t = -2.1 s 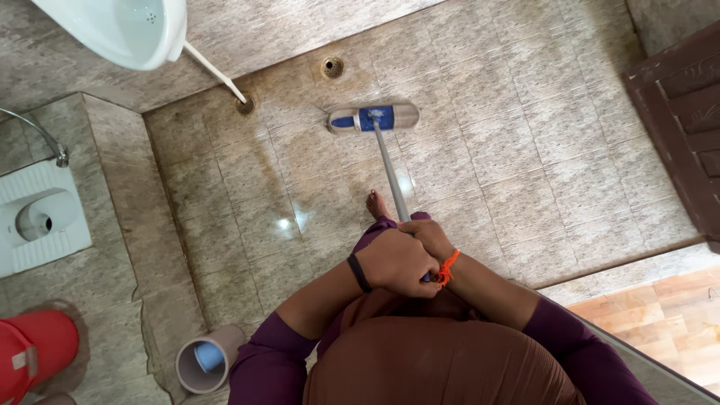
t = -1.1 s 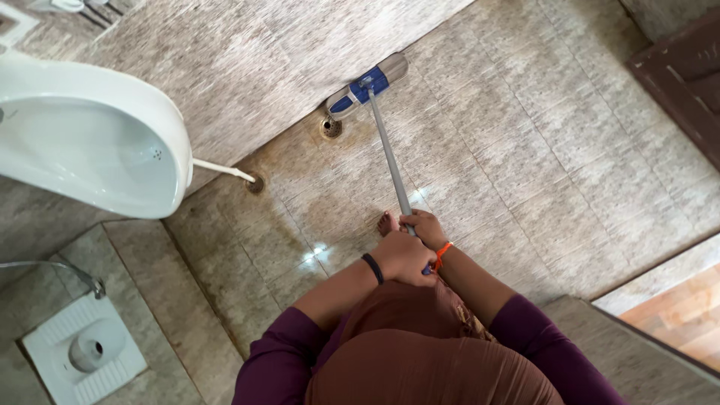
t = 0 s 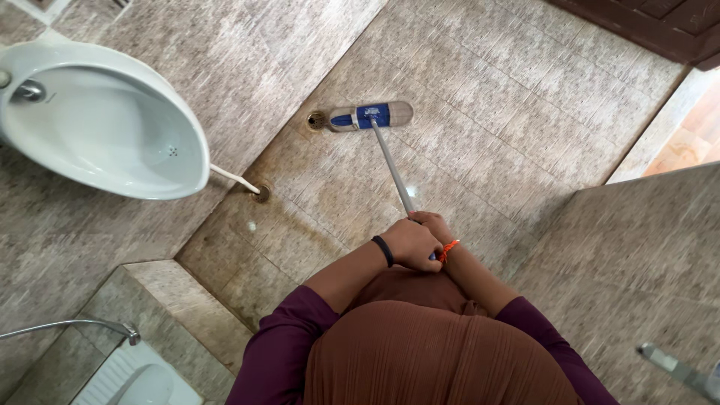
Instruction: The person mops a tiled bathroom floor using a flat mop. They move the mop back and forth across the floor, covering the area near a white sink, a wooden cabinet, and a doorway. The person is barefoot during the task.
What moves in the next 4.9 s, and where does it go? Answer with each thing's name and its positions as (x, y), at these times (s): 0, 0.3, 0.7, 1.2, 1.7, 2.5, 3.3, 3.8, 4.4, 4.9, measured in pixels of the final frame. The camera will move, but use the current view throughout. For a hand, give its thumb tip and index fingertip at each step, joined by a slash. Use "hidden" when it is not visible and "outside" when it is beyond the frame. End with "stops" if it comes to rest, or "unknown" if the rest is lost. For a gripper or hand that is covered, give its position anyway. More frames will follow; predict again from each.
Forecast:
blue flat mop with silver handle: (389, 160) (383, 171) (341, 210) (326, 212) (355, 168) (364, 93) (356, 46) (359, 67) (356, 108) (396, 79)
left hand: (434, 266)/(432, 259) (390, 275)/(396, 267) (333, 305)/(334, 296) (315, 316)/(318, 306) (360, 272)/(361, 262) (392, 179)/(390, 176) (364, 153)/(365, 150) (346, 169)/(346, 168) (316, 213)/(321, 206) (346, 185)/(349, 178)
right hand: (410, 218)/(407, 223) (379, 221)/(380, 226) (331, 271)/(330, 260) (322, 259)/(323, 263) (361, 231)/(353, 234) (378, 168)/(373, 162) (356, 124)/(358, 129) (356, 151)/(351, 146) (341, 185)/(337, 180) (367, 161)/(360, 163)

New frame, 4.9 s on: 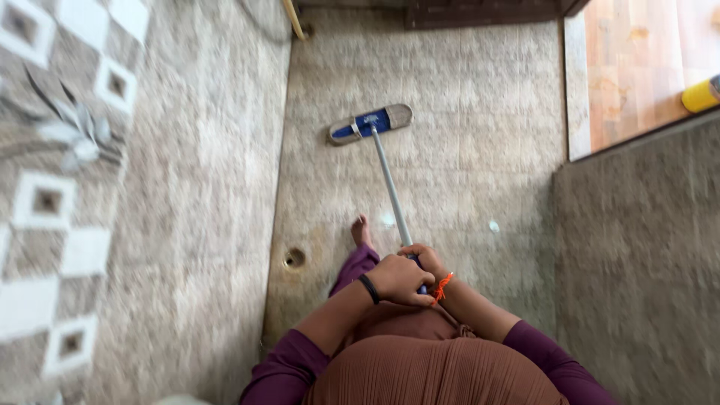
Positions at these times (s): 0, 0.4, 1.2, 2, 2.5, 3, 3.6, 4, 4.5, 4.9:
blue flat mop with silver handle: (386, 172) (374, 142) (402, 158) (420, 163) (371, 139) (369, 135) (392, 216) (400, 197) (399, 147) (380, 135)
left hand: (430, 304)/(422, 290) (415, 241)/(409, 228) (434, 245)/(438, 238) (462, 247)/(466, 238) (407, 216)/(413, 198) (397, 231)/(409, 210) (421, 329)/(432, 318) (427, 294)/(445, 275) (450, 227)/(440, 220) (410, 223)/(412, 222)
right hand: (404, 247)/(400, 253) (395, 197)/(394, 202) (444, 269)/(445, 253) (483, 274)/(488, 255) (412, 223)/(415, 214) (401, 237)/(405, 232) (431, 352)/(442, 335) (427, 301)/(438, 285) (468, 214)/(532, 180) (415, 249)/(410, 218)

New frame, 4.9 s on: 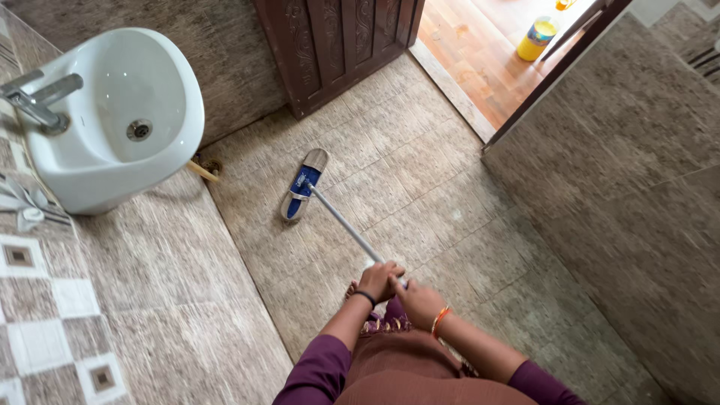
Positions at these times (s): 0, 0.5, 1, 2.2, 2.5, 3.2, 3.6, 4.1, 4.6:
blue flat mop with silver handle: (338, 216) (384, 270) (362, 249) (350, 243) (381, 264) (362, 259) (343, 240) (374, 262) (390, 292)
left hand: (397, 279)/(399, 277) (457, 367)/(449, 353) (427, 338)/(424, 328) (411, 327)/(414, 320) (442, 344)/(442, 334) (415, 330)/(417, 321) (388, 307)/(389, 283) (430, 343)/(434, 312) (449, 380)/(447, 370)
right hand: (408, 301)/(391, 275) (464, 383)/(456, 353) (433, 357)/(429, 335) (415, 353)/(413, 322) (452, 366)/(447, 339) (413, 352)/(413, 321) (390, 306)/(394, 282) (444, 340)/(440, 322) outside/(458, 388)

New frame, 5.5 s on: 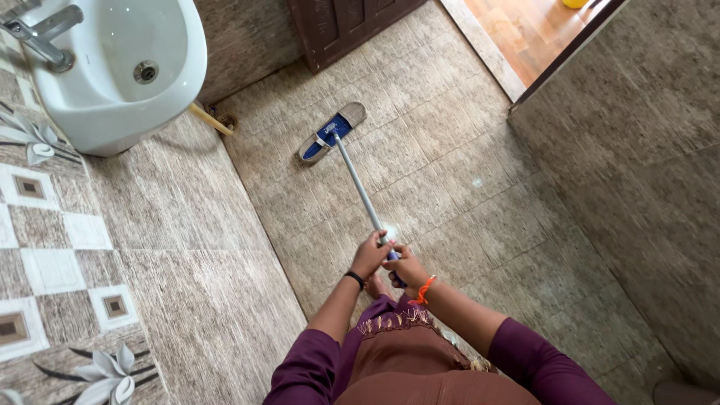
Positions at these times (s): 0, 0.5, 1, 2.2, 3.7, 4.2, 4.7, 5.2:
blue flat mop with silver handle: (354, 178) (368, 249) (390, 264) (403, 187) (377, 176) (395, 182) (424, 226) (437, 226)
left hand: (392, 242)/(384, 233) (415, 307)/(406, 311) (444, 330)/(433, 344) (445, 250)/(428, 242) (386, 210)/(389, 219) (407, 242)/(397, 227) (469, 303)/(473, 293) (480, 303)/(494, 290)
right hand: (385, 264)/(389, 250) (404, 334)/(402, 325) (440, 353)/(441, 344) (439, 275)/(441, 270) (384, 227)/(383, 232) (426, 252)/(430, 242) (496, 342)/(494, 324) (512, 335)/(516, 319)

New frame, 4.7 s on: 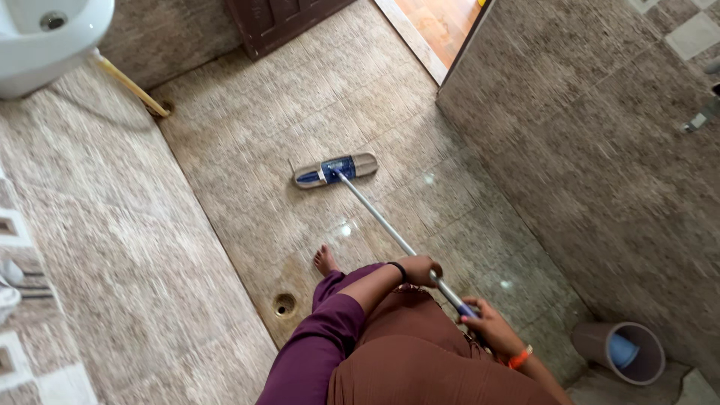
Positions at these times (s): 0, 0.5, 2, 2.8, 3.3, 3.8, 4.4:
blue flat mop with silver handle: (382, 222) (394, 220) (387, 204) (358, 188) (334, 150) (353, 208) (383, 313)
left hand: (437, 288)/(441, 278) (446, 286)/(458, 272) (455, 272)/(452, 263) (408, 262)/(415, 248) (371, 226)/(374, 223) (401, 290)/(405, 283) (446, 398)/(442, 381)
right hand: (463, 318)/(461, 302) (474, 306)/(477, 292) (465, 275)/(455, 265) (413, 273)/(411, 251) (364, 246)/(372, 237) (397, 304)/(402, 296) outside/(447, 404)

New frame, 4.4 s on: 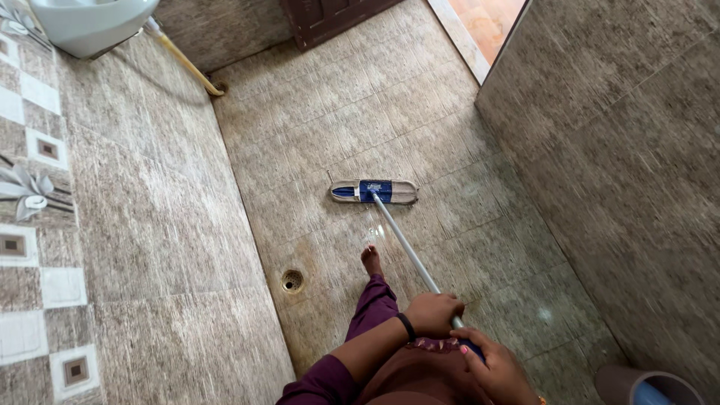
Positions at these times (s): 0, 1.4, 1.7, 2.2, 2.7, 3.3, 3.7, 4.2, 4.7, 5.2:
blue flat mop with silver handle: (405, 244) (384, 149) (370, 211) (362, 244) (394, 122) (390, 127) (378, 214) (373, 185) (383, 67) (382, 59)
left hand: (456, 332)/(455, 318) (413, 218)/(413, 210) (404, 266)/(404, 259) (392, 285)/(379, 290) (410, 185)/(406, 182) (404, 215)/(410, 201) (392, 264)/(396, 250) (407, 228)/(395, 233) (402, 136)/(399, 130) (392, 140)/(392, 131)
right hand: (465, 350)/(456, 332) (408, 226)/(408, 223) (392, 281)/(388, 275) (357, 325)/(359, 322) (392, 203)/(388, 199) (396, 228)/(396, 224) (388, 295)/(383, 292) (390, 261)/(387, 261) (396, 154)/(392, 141) (384, 148)/(384, 141)

